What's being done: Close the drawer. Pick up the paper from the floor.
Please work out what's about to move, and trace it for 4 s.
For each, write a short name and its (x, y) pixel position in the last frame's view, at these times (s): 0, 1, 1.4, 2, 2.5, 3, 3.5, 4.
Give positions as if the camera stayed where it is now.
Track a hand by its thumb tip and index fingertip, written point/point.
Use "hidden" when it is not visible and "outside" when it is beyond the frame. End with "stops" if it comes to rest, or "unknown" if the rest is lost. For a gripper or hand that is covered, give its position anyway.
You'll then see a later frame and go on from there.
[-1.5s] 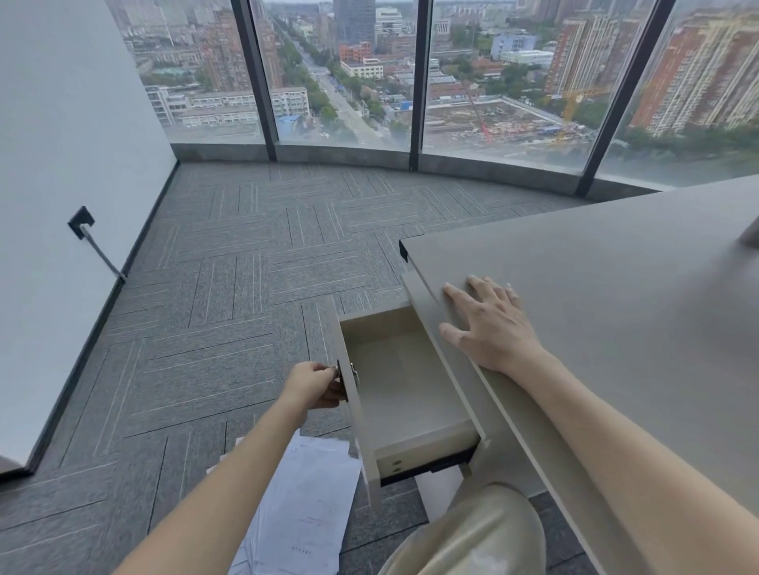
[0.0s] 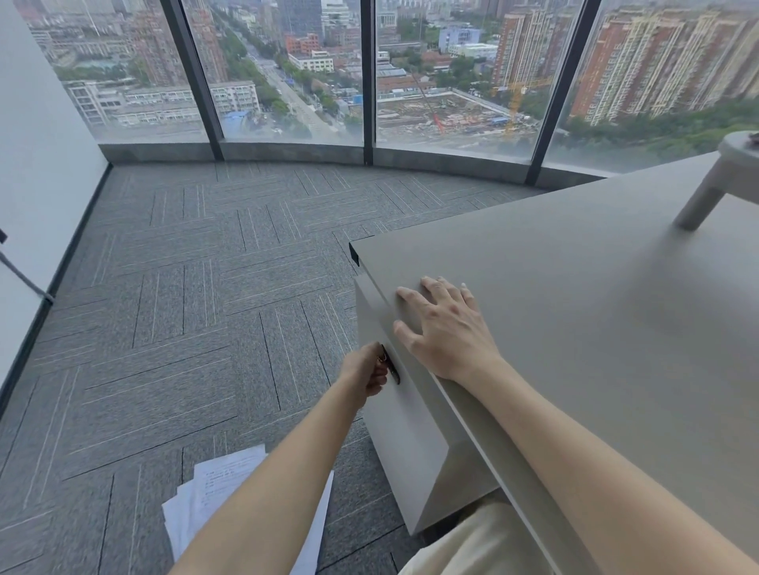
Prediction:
stack of white printed papers: (231, 498) (231, 498) (231, 498) (231, 498) (231, 498) (231, 498) (253, 523) (248, 522)
left hand: (385, 355)/(385, 363) (364, 364)/(366, 378) (287, 435)/(287, 436) (60, 571)/(63, 572) (109, 547)/(110, 547) (177, 540)/(174, 541) (191, 537)/(173, 536) (199, 547)/(182, 549)
right hand: (397, 321)/(399, 288) (399, 324)/(407, 291) (373, 376)/(391, 354) (189, 525)/(223, 470) (200, 485)/(222, 476) (255, 511)/(268, 503) (288, 519)/(313, 492) (274, 510)/(291, 485)

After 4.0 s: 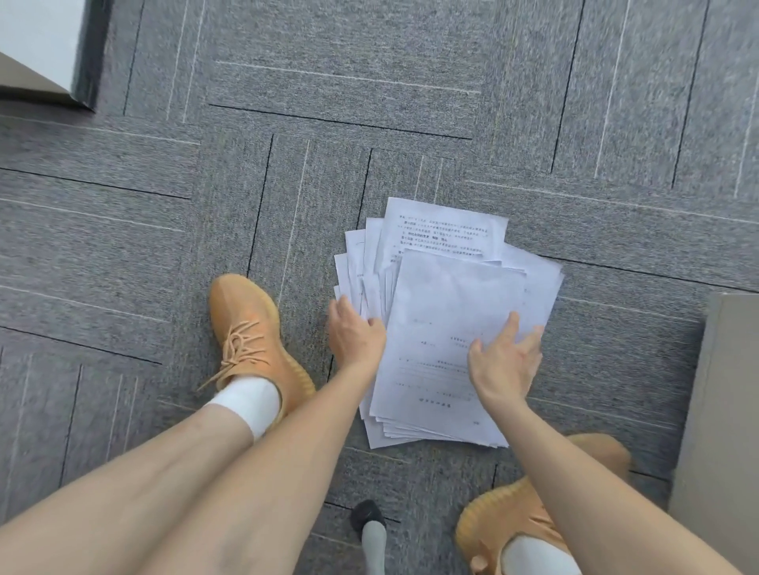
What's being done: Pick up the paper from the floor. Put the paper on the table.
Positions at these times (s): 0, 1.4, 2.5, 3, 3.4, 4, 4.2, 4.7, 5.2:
stack of white printed papers: (439, 328) (446, 330) (471, 318) hidden hidden hidden hidden hidden hidden
left hand: (369, 320)/(345, 301) (400, 341)/(373, 323) (410, 313)/(403, 299) unknown
right hand: (482, 340)/(520, 317) (490, 342)/(526, 332) (528, 332)/(522, 323) unknown

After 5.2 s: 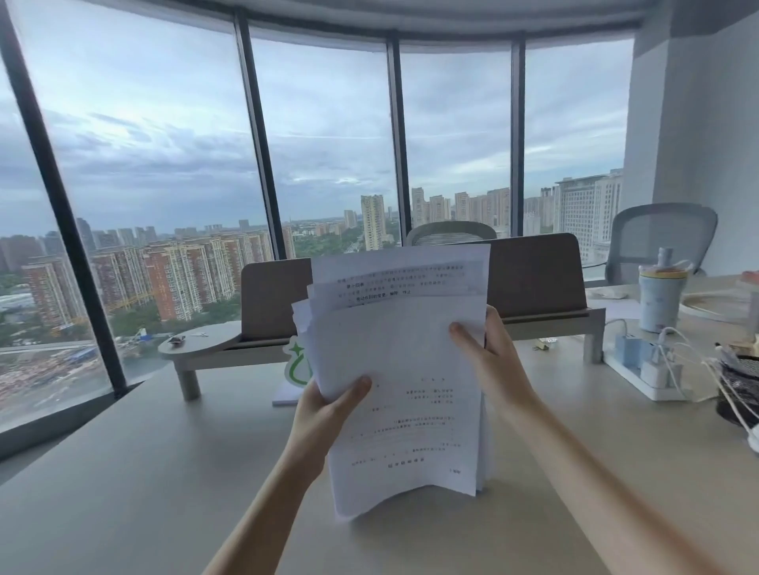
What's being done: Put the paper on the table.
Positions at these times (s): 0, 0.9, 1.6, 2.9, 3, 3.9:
stack of white printed papers: (401, 379) (402, 393) (382, 390) (224, 474) (205, 487) (151, 454)
left hand: (371, 382)/(364, 375) (373, 409)/(376, 412) (359, 431)/(360, 433) (168, 491)/(182, 502) (145, 501)/(157, 515) (79, 472)/(89, 472)
right hand: (450, 327)/(452, 309) (439, 362)/(443, 351) (425, 387)/(428, 384) (293, 470)/(279, 470) (273, 482)/(260, 480) (208, 447)/(199, 446)

